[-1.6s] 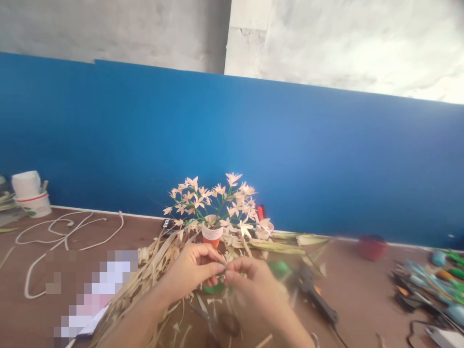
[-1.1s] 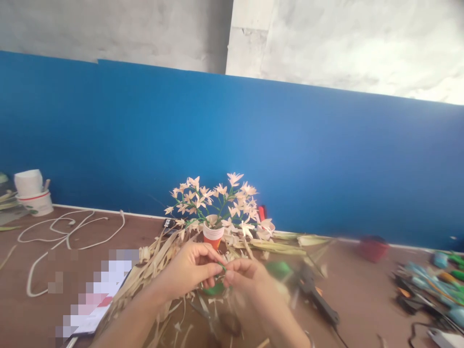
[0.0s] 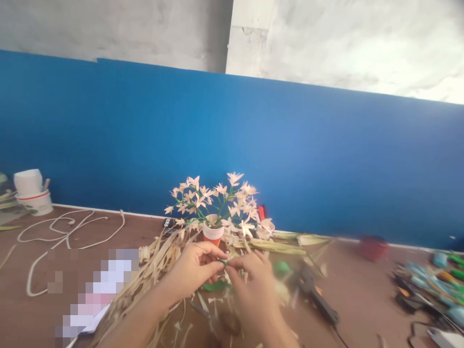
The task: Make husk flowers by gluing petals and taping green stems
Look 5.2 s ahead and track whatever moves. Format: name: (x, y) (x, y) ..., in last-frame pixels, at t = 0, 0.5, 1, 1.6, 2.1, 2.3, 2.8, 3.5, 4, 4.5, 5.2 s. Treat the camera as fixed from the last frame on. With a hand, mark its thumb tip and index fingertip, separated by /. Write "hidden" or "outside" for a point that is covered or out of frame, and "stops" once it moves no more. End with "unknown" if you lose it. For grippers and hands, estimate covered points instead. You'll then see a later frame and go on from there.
green wire stem with husk flower: (225, 262) (226, 278) (225, 274) (223, 278) (223, 272) (225, 270) (227, 271) (228, 274) (227, 264) (228, 263) (227, 274)
small husk blossom: hidden hidden hidden (229, 262) (226, 262) (227, 274) (227, 278) (227, 279) (227, 277) (228, 277) hidden
left hand: (225, 266)/(226, 260) (227, 277)/(224, 277) (221, 265)/(218, 268) (220, 270)/(218, 273) (220, 265)/(219, 266) (223, 266)/(222, 268) (226, 270)/(227, 270) (228, 273)/(228, 270) (228, 266)/(224, 266) (229, 264)/(226, 265) (228, 276)/(228, 272)
right hand: (229, 267)/(227, 272) (227, 281)/(229, 291) (248, 259)/(242, 261) (233, 268)/(228, 270) (233, 264)/(228, 261) (230, 269)/(227, 268) (230, 272)/(229, 272) (229, 278)/(229, 277) (231, 268)/(227, 271) (231, 266)/(227, 270) (228, 279)/(226, 289)

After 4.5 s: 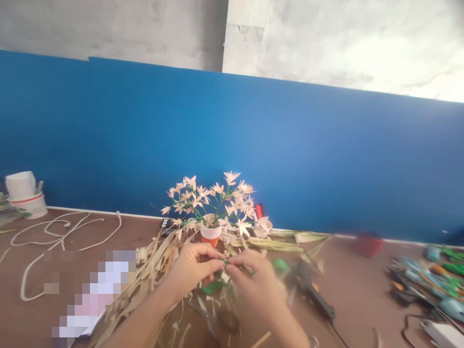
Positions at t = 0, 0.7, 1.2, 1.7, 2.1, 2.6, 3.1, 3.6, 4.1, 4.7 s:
green wire stem with husk flower: (225, 262) (224, 273) (224, 290) (224, 263) (222, 274) (223, 261) (224, 259) (222, 264) (222, 276) (224, 259)
green floral tape strip: (212, 287) (211, 288) (210, 306) (212, 297) (212, 298) (212, 301) (213, 299) (211, 292) (207, 294) (212, 290)
left hand: (226, 263)/(223, 264) (225, 275)/(225, 272) (226, 288)/(227, 286) (224, 262)/(222, 267) (223, 276)/(225, 271) (224, 260)/(220, 267) (225, 263)/(227, 259) (224, 263)/(226, 259) (224, 270)/(223, 269) (226, 258)/(222, 263)
right hand: (228, 266)/(225, 269) (226, 278)/(223, 288) (228, 295)/(221, 309) (229, 271)/(225, 274) (224, 282)/(223, 283) (227, 274)/(225, 265) (232, 263)/(227, 268) (228, 271)/(225, 272) (224, 283)/(223, 285) (231, 264)/(225, 270)

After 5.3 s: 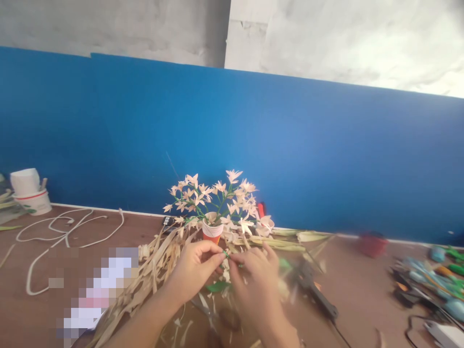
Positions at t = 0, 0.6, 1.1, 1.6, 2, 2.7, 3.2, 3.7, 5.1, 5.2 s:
green wire stem with husk flower: (225, 255) (225, 268) (224, 258) (227, 256) (228, 256) (225, 269) (228, 261) (226, 262) (226, 256) (226, 256)
green floral tape strip: (217, 286) (218, 285) (221, 301) (219, 302) (220, 302) (214, 288) (218, 288) (215, 282) (215, 288) (215, 287)
left hand: (227, 254)/(226, 259) (226, 262)/(223, 267) (226, 255)/(219, 263) (226, 256)/(222, 264) (228, 255)/(225, 259) (229, 260)/(222, 268) stops
right hand: (235, 261)/(230, 264) (227, 270)/(228, 275) (230, 268)/(225, 260) (230, 260)/(227, 269) (233, 261)/(227, 269) (225, 271)/(223, 276) (233, 262)/(229, 274) (228, 268)/(224, 273) (236, 257)/(228, 262) (236, 258)/(228, 263)

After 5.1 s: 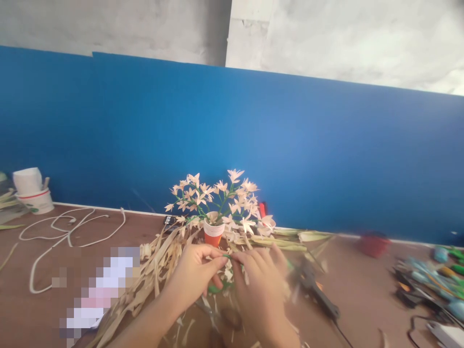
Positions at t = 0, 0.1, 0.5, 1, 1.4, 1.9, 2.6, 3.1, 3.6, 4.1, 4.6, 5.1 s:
green wire stem with husk flower: (228, 255) (228, 255) (228, 265) (227, 277) (227, 261) (228, 259) (226, 257) (226, 266) (226, 257) (231, 255) (231, 254) (227, 261)
green floral tape strip: (217, 287) (217, 286) (224, 286) (226, 304) (225, 310) (222, 280) (222, 289) (224, 289) (226, 302) (226, 300) (229, 289) (224, 290)
left hand: (226, 257)/(226, 267) (227, 256)/(227, 265) (229, 264)/(231, 265) (230, 269)/(224, 275) (230, 263)/(224, 266) (229, 259)/(229, 257) (227, 261)/(224, 263) (230, 265)/(222, 262) (228, 260)/(223, 264) (232, 256)/(228, 264) (233, 256)/(230, 258) (230, 260)/(225, 261)
right hand: (238, 256)/(230, 261) (238, 257)/(231, 262) (228, 273)/(229, 273) (229, 281)/(228, 278) (237, 261)/(231, 270) (234, 266)/(232, 267) (234, 260)/(228, 265) (225, 271)/(226, 271) (236, 261)/(229, 266) (239, 258)/(234, 262) (235, 259)/(234, 265) (229, 269)/(230, 273)

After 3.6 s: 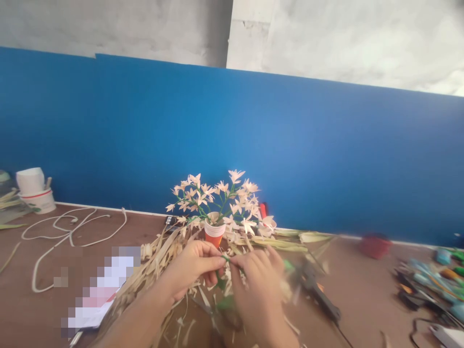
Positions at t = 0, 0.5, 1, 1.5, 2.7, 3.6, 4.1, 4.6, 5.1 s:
green floral tape strip: (226, 303) (227, 301) (230, 290) (225, 291) (224, 288) (221, 284) stops
right hand: (236, 262)/(230, 267) (240, 259)/(235, 263) (235, 260)/(235, 265) (230, 270)/(230, 274) (231, 269)/(230, 273) (230, 274)/(228, 280) (232, 269)/(230, 270) (233, 265)/(230, 268) (232, 263)/(231, 268)

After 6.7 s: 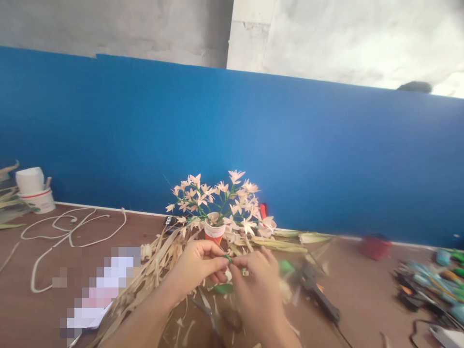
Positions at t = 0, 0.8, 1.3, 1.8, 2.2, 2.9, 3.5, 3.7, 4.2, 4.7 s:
green wire stem with husk flower: (229, 259) (228, 259) (229, 259) (228, 265) (228, 261) (228, 258) (228, 278) (228, 273) (229, 289) (229, 277)
green floral tape strip: (223, 288) (225, 288) (227, 297) (223, 285) (224, 285) (224, 279) (225, 284) (227, 284) (223, 291) (227, 288)
small husk blossom: hidden hidden hidden hidden hidden hidden hidden hidden (242, 256) (230, 261)
left hand: (232, 261)/(225, 262) (231, 263)/(226, 265) (233, 264)/(229, 263) (232, 264)/(224, 264) (229, 260)/(224, 263) (230, 260)/(228, 259) (233, 270)/(225, 272) (231, 264)/(223, 267) (227, 274)/(222, 280) (228, 265)/(221, 269)
right hand: (236, 265)/(232, 270) (235, 265)/(231, 269) (234, 265)/(232, 272) (227, 271)/(227, 280) (230, 269)/(228, 259) (233, 265)/(229, 269) (231, 279)/(231, 289) (235, 260)/(231, 270) (249, 264)/(240, 264) (242, 268)/(235, 267)

